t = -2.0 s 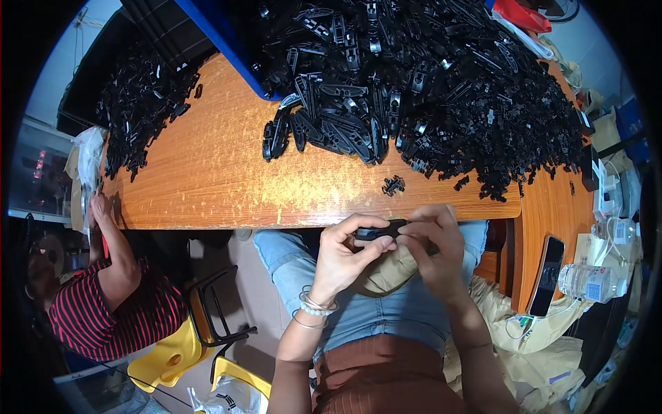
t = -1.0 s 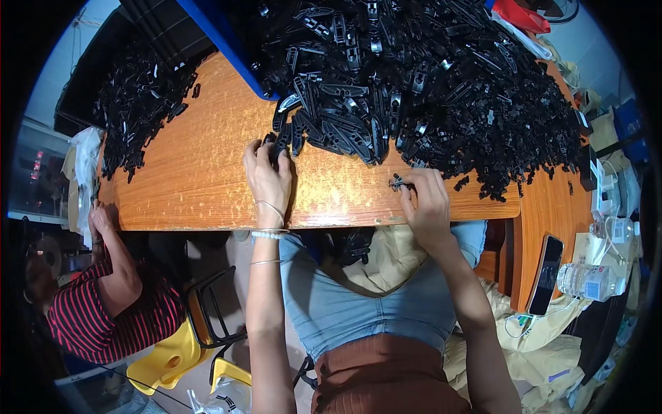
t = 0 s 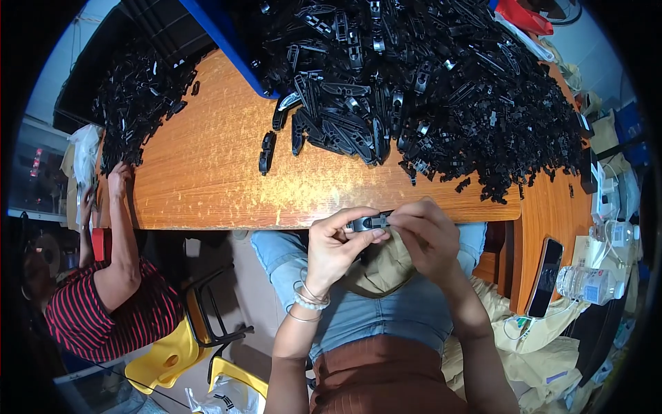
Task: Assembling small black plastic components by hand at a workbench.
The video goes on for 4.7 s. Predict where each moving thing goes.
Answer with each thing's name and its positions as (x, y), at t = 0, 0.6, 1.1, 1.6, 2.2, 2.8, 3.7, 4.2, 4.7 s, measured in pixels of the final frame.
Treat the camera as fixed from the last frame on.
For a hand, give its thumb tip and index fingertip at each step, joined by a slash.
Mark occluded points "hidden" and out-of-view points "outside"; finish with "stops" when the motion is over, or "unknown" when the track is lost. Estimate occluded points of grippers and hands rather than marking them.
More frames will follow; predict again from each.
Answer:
black oblong plastic housing: (267, 152) (267, 152) (267, 151) (336, 190) (365, 224) (376, 227) hidden hidden hidden
black oblong plastic housing: (297, 135) (297, 135) (297, 135) (297, 135) (297, 135) (297, 135) (338, 185) (375, 218) (377, 234)
small black plastic clip: hidden hidden hidden (417, 169) (379, 221) hidden hidden hidden hidden
small black plastic clip: hidden hidden hidden hidden hidden hidden (406, 179) (392, 213) (386, 232)
left hand: (375, 232)/(374, 211) (372, 232)/(367, 218) (278, 154)/(264, 148) (342, 197)/(336, 180) (376, 232)/(375, 213) (377, 236)/(380, 220) (312, 185)/(323, 180) (372, 235)/(369, 214) (382, 244)/(377, 223)
right hand: (398, 223)/(394, 217) (387, 232)/(383, 216) (399, 199)/(399, 193) (420, 179)/(415, 172) (395, 221)/(394, 216) (390, 234)/(388, 217) (408, 183)/(406, 172) (403, 219)/(400, 209) (403, 230)/(399, 224)

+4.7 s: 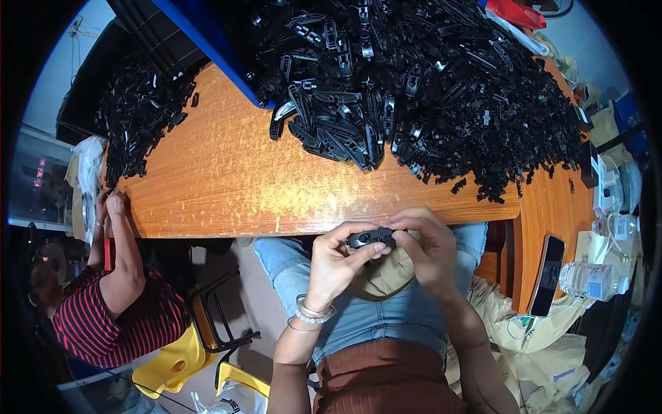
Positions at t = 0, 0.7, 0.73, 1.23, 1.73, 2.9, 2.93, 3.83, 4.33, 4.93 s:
black oblong plastic housing: hidden hidden hidden hidden (339, 178) (388, 232) (388, 232) (375, 255) hidden hidden
black oblong plastic housing: hidden hidden hidden hidden (358, 177) (356, 176) (356, 176) (356, 176) (364, 189) (367, 222)
small black plastic clip: hidden hidden hidden hidden (403, 188) (381, 223) (379, 225) hidden hidden hidden
small black plastic clip: hidden hidden hidden hidden hidden (389, 177) (389, 177) (389, 177) (389, 189) (380, 220)
left hand: (379, 247)/(374, 227) (374, 246)/(378, 229) (374, 246)/(379, 229) (330, 165)/(334, 137) (344, 185)/(330, 177) (383, 233)/(375, 204) (382, 235)/(375, 207) (369, 223)/(368, 214) (366, 200)/(359, 191) (375, 229)/(373, 214)
right hand: (398, 233)/(395, 227) (391, 245)/(385, 228) (391, 245)/(386, 230) (406, 173)/(409, 170) (409, 187)/(408, 182) (400, 221)/(393, 213) (397, 225)/(391, 217) (393, 248)/(390, 238) (396, 196)/(391, 184) (393, 230)/(387, 220)

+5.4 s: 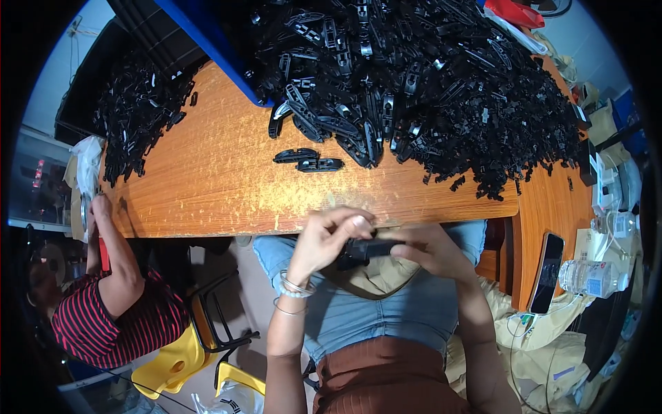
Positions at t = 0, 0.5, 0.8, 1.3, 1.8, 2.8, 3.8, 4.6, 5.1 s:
black oblong plastic housing: (320, 165) (334, 170) (366, 199) (367, 220) (371, 242) hidden hidden hidden hidden
black oblong plastic housing: (296, 155) (295, 157) (289, 160) (289, 160) (289, 160) (359, 193) (367, 216) hidden hidden
small black plastic clip: hidden (423, 176) (408, 190) (384, 216) hidden hidden hidden hidden hidden
left hand: (363, 221)/(369, 212) (327, 179)/(321, 167) (366, 210)/(364, 197) (379, 228)/(377, 213) (368, 244)/(376, 229) (362, 200)/(358, 184) (378, 221)/(374, 207) (330, 134)/(337, 109) (353, 204)/(351, 186)
right hand: (394, 252)/(386, 243) (428, 180)/(433, 179) (418, 199)/(419, 190) (397, 224)/(393, 212) (393, 246)/(385, 237) (421, 169)/(421, 159) (393, 212)/(396, 206) (392, 169)/(390, 162) (388, 195)/(392, 190)

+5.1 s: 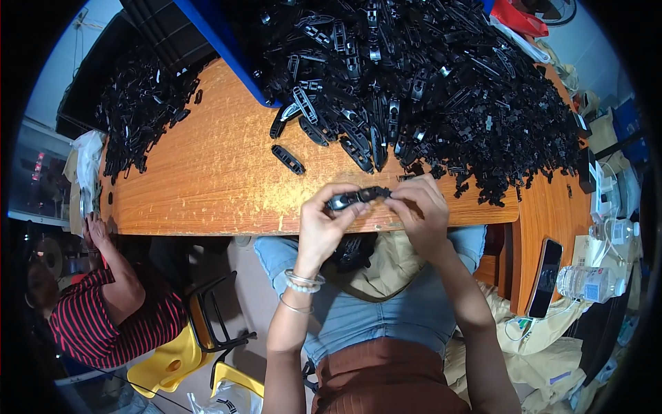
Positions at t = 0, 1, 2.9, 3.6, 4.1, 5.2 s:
black oblong plastic housing: (354, 198) (368, 231) hidden hidden hidden hidden
black oblong plastic housing: (288, 158) (288, 158) (367, 226) hidden hidden hidden
black oblong plastic housing: (356, 153) (356, 153) (356, 153) (359, 154) (338, 180) (382, 231)
small black plastic clip: (384, 193) (380, 228) hidden hidden hidden hidden
small black plastic clip: hidden hidden hidden hidden (399, 204) (395, 230)
left hand: (357, 207)/(356, 190) (372, 237)/(371, 220) (380, 231)/(379, 216) (364, 159)/(353, 150) (335, 193)/(326, 184) (383, 238)/(380, 228)
right hand: (392, 199)/(396, 195) (382, 237)/(379, 222) (396, 224)/(396, 214) (409, 195)/(410, 189) (410, 204)/(404, 195) (396, 241)/(395, 229)

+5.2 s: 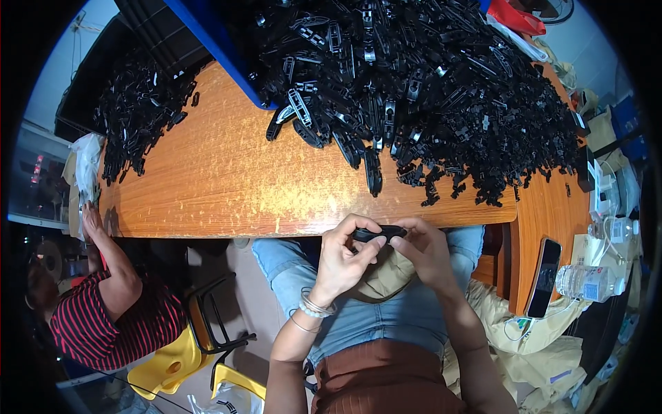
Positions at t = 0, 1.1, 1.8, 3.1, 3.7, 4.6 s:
black oblong plastic housing: (373, 172) (366, 198) (374, 213) hidden hidden hidden
black oblong plastic housing: (346, 148) (346, 148) (346, 148) (366, 212) (378, 218) hidden
left hand: (379, 239)/(376, 229) (369, 205)/(365, 190) (374, 217)/(375, 206) (375, 216)/(370, 200) (378, 220)/(383, 210) (324, 199)/(318, 190)
right hand: (393, 242)/(392, 230) (418, 171)/(420, 168) (389, 218)/(386, 204) (393, 208)/(389, 201) (393, 223)/(389, 206) (398, 186)/(391, 177)

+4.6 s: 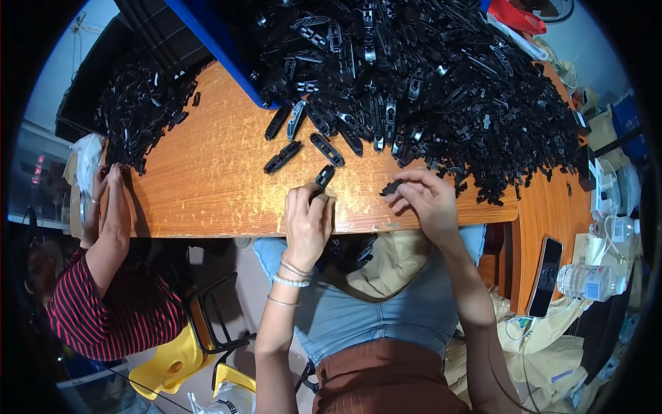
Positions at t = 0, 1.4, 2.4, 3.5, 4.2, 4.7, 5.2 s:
black oblong plastic housing: (323, 180) (373, 232) hidden hidden hidden hidden hidden
black oblong plastic housing: (282, 156) (282, 156) (282, 156) (282, 156) (282, 156) (337, 167) (328, 161)
left hand: (327, 198)/(321, 188) (376, 242)/(376, 228) (374, 358)/(361, 308) (230, 410)/(280, 403) (301, 200)/(278, 171) (353, 189)/(344, 166) (332, 176)/(326, 177)
right hand: (401, 185)/(394, 177) (391, 238)/(388, 223) (410, 250)/(405, 244) (412, 246)/(406, 242) (422, 236)/(421, 233) (404, 185)/(403, 178) (395, 210)/(389, 201)

